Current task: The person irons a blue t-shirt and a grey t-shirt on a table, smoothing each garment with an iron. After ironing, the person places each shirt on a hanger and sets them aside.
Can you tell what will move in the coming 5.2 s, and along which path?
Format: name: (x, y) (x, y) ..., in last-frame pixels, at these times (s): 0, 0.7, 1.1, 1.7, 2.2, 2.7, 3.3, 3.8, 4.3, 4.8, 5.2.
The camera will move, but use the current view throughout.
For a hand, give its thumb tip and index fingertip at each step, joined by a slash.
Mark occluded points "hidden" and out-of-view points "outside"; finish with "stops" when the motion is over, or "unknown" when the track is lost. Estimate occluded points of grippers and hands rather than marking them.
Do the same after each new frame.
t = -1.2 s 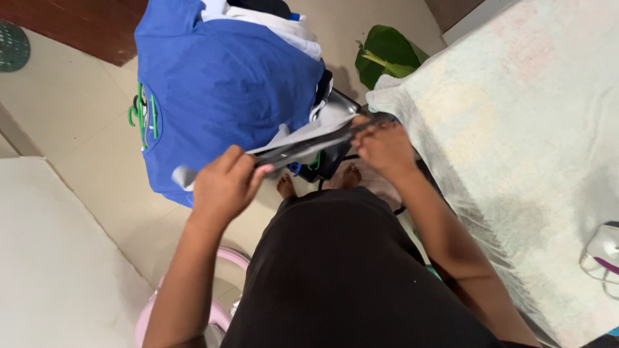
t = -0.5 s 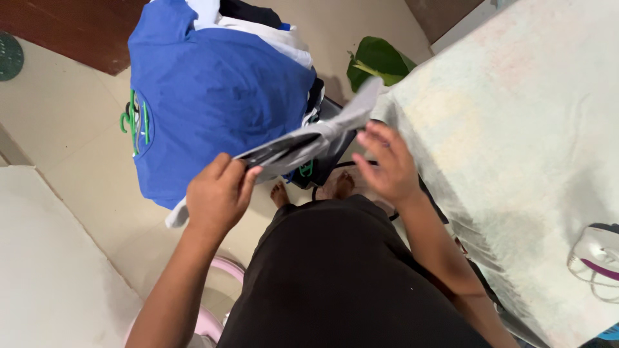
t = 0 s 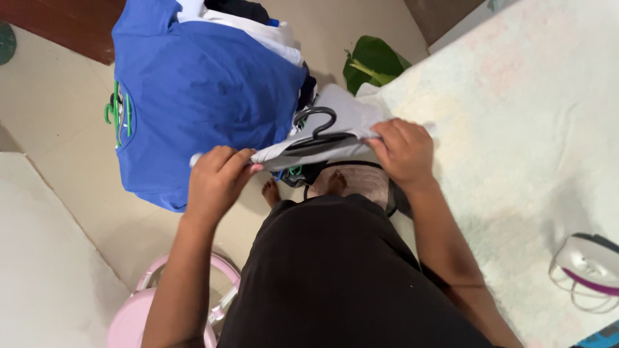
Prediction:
grey t-shirt on a black hanger: (319, 145) (323, 119) (247, 117) (239, 114) (265, 122) stops
left hand: (263, 163)/(253, 142) (322, 156)/(315, 150) (186, 158)/(187, 147) (254, 180)/(250, 157) (354, 297)/(380, 288) outside outside outside outside outside outside
right hand: (366, 138)/(374, 129) (333, 178)/(333, 163) (319, 140)/(325, 132) (347, 181)/(349, 176) (389, 339)/(388, 336) outside outside outside outside outside outside

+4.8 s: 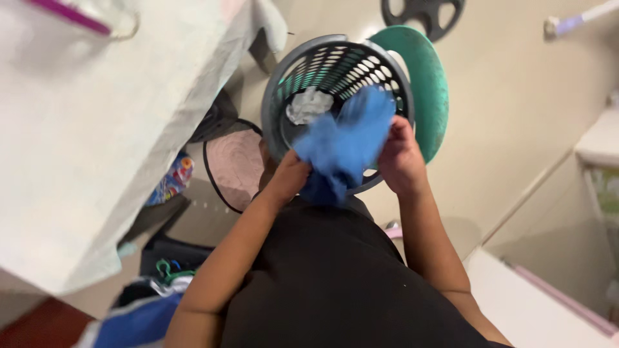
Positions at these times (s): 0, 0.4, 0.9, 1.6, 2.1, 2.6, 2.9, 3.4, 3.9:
dark blue t-shirt: (343, 145) (241, 207) (34, 210) (7, 122) outside outside outside outside outside
left hand: (320, 156)/(326, 141) (154, 226)/(179, 203) outside (33, 197)/(11, 191) outside outside outside outside outside
right hand: (392, 155)/(380, 120) (305, 160)/(302, 165) (86, 107)/(84, 103) (93, 88)/(102, 70) (4, 95)/(8, 91) outside outside outside outside

